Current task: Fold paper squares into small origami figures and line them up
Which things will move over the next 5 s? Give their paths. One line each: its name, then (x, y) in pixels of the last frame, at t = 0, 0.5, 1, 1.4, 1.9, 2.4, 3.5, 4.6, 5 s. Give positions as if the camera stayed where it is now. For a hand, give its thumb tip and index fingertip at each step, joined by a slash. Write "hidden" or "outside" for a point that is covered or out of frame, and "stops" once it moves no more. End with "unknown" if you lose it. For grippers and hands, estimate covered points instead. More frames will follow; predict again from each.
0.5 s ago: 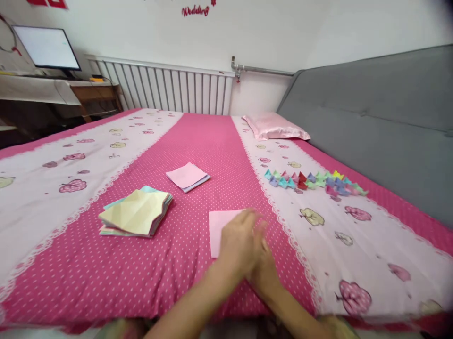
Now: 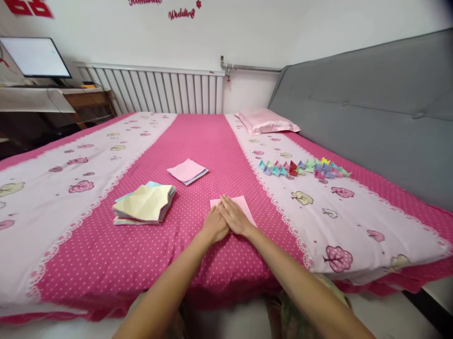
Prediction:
pink paper square: (233, 213) (228, 218) (234, 216) (233, 214) (236, 221) (236, 221) (235, 222) (232, 227) (227, 231)
left hand: (232, 220)/(231, 204) (221, 219)/(216, 205) (210, 223)/(215, 212) (215, 220)/(221, 213) (221, 230)/(221, 232) (223, 224)/(223, 214) (232, 239)/(219, 216) (225, 219)/(223, 217) (221, 219)/(223, 216)
right hand: (221, 209)/(222, 198) (236, 213)/(240, 201) (261, 217)/(249, 206) (252, 213)/(246, 210) (255, 224)/(255, 228) (253, 221)/(253, 212) (246, 233)/(242, 212) (240, 235)/(238, 216) (248, 244)/(233, 226)

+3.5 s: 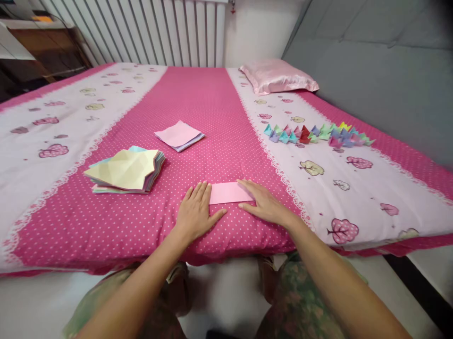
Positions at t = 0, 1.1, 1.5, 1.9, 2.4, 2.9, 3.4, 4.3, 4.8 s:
pink paper square: (229, 192) (224, 198) (219, 202) (228, 208) (228, 192) (227, 194) (230, 202) (230, 193) (229, 192)
left hand: (225, 210)/(212, 186) (216, 189)/(215, 187) (212, 189)/(214, 186) (222, 196)/(226, 194) (209, 185)/(230, 192) (233, 210)/(230, 197) (225, 204)/(223, 199) (233, 209)/(228, 213) (232, 207)/(230, 207)
right hand: (241, 204)/(238, 182) (234, 208)/(232, 186) (243, 217)/(226, 198) (237, 209)/(230, 205) (235, 198)/(238, 199) (232, 201)/(238, 186) (234, 203)/(238, 200) (236, 199)/(238, 192) (236, 200)/(238, 187)

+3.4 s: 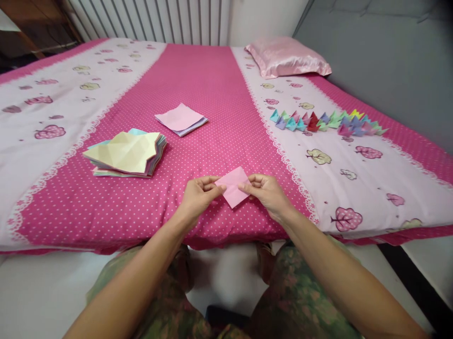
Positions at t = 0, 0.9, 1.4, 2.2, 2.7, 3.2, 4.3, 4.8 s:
pink paper square: (234, 186) (233, 177) (233, 177) (230, 176) (235, 176) hidden (234, 178) (234, 174)
left hand: (229, 187)/(227, 183) (237, 193)/(231, 197) (236, 191)/(233, 192) (236, 191)/(222, 165) (239, 192)/(232, 163) (236, 192)/(235, 175) (234, 191)/(225, 172) (230, 189)/(225, 171)
right hand: (239, 187)/(242, 185) (240, 184)/(242, 177) (240, 184)/(242, 172) (244, 178)/(243, 164) (242, 179)/(249, 164) (230, 189)/(229, 170) (247, 189)/(241, 169) (242, 180)/(244, 160)

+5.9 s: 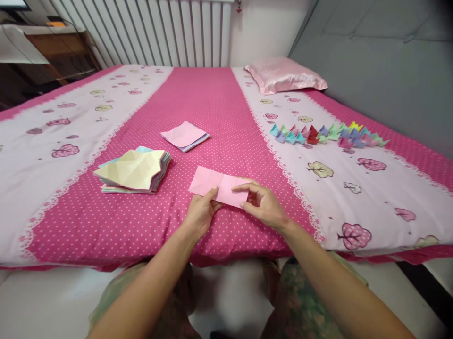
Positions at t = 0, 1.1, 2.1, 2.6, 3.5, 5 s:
left hand: (219, 187)/(220, 181) (220, 187)/(224, 190) (213, 195)/(216, 190) (215, 193)/(213, 185) (220, 189)/(226, 186) (231, 196)/(228, 198)
right hand: (242, 204)/(232, 190) (242, 201)/(238, 183) (239, 201)/(247, 167) (246, 206)/(235, 202) (243, 205)/(235, 199) (242, 195)/(250, 186)

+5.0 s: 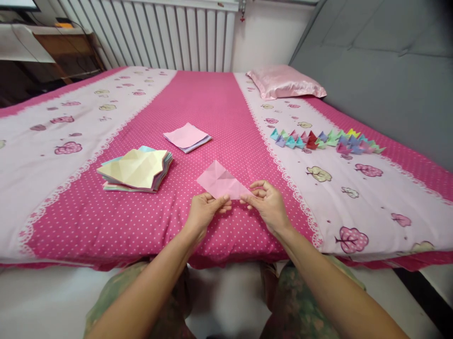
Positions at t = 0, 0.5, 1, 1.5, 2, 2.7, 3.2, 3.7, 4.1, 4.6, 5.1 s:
pink paper square: (223, 184) (227, 184) (225, 185) (219, 183) (239, 204) (245, 196) (240, 192) (234, 186) (238, 187) stops
left hand: (232, 196)/(229, 199) (235, 198)/(236, 201) (234, 198)/(233, 202) (229, 196)/(227, 202) (240, 219)/(239, 220) (232, 202)/(234, 190) (228, 196)/(231, 189) (231, 199)/(232, 189) (235, 199)/(235, 190) (238, 202)/(235, 187) (244, 204)/(241, 206)
right hand: (243, 196)/(251, 187) (235, 199)/(234, 197) (244, 192)/(244, 197) (270, 178)/(272, 183) (243, 208)/(238, 191) (247, 201)/(249, 185) (249, 198)/(246, 187) (246, 200)/(241, 199) (247, 195)/(252, 203) (246, 196)/(257, 198) (245, 198)/(249, 189)

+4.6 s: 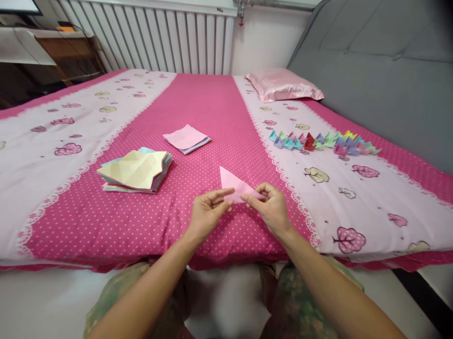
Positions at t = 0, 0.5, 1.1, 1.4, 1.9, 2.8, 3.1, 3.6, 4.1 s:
pink paper square: (237, 187) (235, 190) (236, 190) (235, 189) (246, 207) stops
left hand: (236, 203)/(233, 188) (242, 205)/(240, 207) (242, 205)/(239, 208) (242, 205)/(237, 209) (239, 208)/(239, 210) (238, 203)/(235, 213) (238, 203)/(236, 213) (236, 201)/(234, 210) (238, 201)/(244, 201)
right hand: (244, 196)/(255, 199) (243, 198)/(248, 190) (250, 191)/(253, 197) (264, 181)/(265, 185) (267, 182)/(257, 183) (257, 190)/(251, 190) (255, 191)/(251, 192) (250, 199)/(243, 191) (241, 210)/(234, 191)

